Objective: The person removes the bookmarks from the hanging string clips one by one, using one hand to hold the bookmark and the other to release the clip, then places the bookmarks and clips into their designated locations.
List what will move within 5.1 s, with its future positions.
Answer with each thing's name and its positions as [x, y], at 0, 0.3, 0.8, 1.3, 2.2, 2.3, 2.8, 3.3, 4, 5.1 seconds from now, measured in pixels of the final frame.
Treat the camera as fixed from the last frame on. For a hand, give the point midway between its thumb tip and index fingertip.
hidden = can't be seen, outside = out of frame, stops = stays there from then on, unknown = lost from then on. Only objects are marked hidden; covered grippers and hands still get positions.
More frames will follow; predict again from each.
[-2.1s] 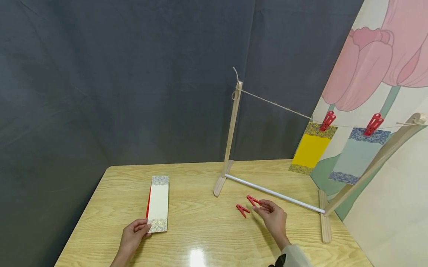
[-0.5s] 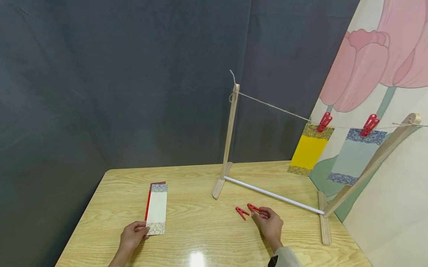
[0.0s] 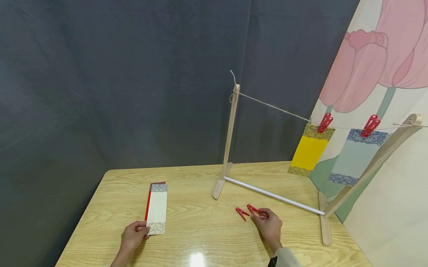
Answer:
left hand: [153, 227] [154, 227] [153, 227] [152, 227] [151, 226] [151, 226] [154, 221] [160, 214] [166, 210] [175, 204]
right hand: [260, 214] [259, 214] [259, 214] [259, 214] [262, 212] [263, 211] [263, 207] [263, 200] [262, 194] [262, 186]

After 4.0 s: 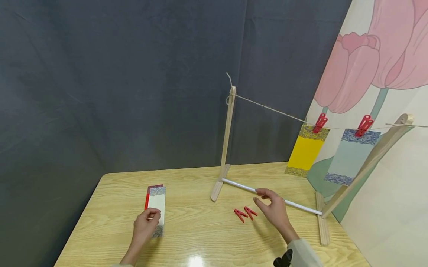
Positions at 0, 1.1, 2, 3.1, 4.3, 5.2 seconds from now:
left hand: [164, 212] [173, 206] [179, 200] [193, 195] [209, 192] [222, 188]
right hand: [260, 195] [260, 187] [259, 182] [261, 174] [272, 163] [282, 156]

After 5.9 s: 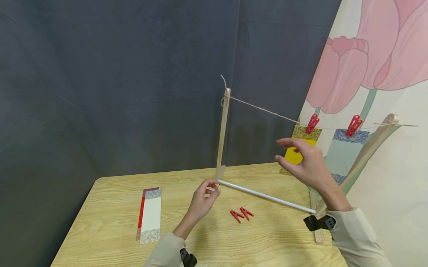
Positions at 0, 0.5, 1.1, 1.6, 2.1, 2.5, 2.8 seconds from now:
left hand: [224, 187] [229, 183] [236, 177] [240, 176] [243, 173] [246, 172] unknown
right hand: [283, 151] [289, 147] [297, 141] [303, 135] [310, 128] [315, 124] unknown

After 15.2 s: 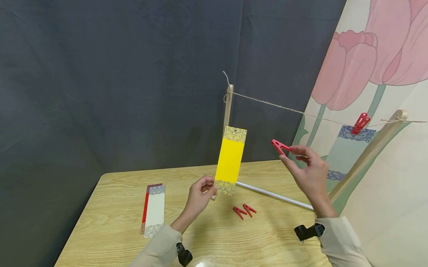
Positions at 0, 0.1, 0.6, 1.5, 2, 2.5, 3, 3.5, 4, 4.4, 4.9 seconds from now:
yellow bookmark with patterned ends: [230, 161] [229, 161] [223, 163] [209, 168] [204, 171] [201, 174] [196, 177] [190, 182] [183, 186] [178, 191] [173, 195]
red clip: [280, 147] [279, 147] [276, 152] [266, 159] [263, 163] [261, 168] [260, 174] [259, 179] [257, 182] [254, 185] [252, 189]
left hand: [221, 184] [221, 184] [216, 187] [204, 192] [200, 194] [197, 197] [192, 200] [187, 205] [180, 210] [175, 214] [170, 219]
right hand: [291, 154] [290, 154] [287, 159] [277, 166] [272, 170] [271, 175] [270, 181] [268, 186] [266, 189] [263, 192] [260, 195]

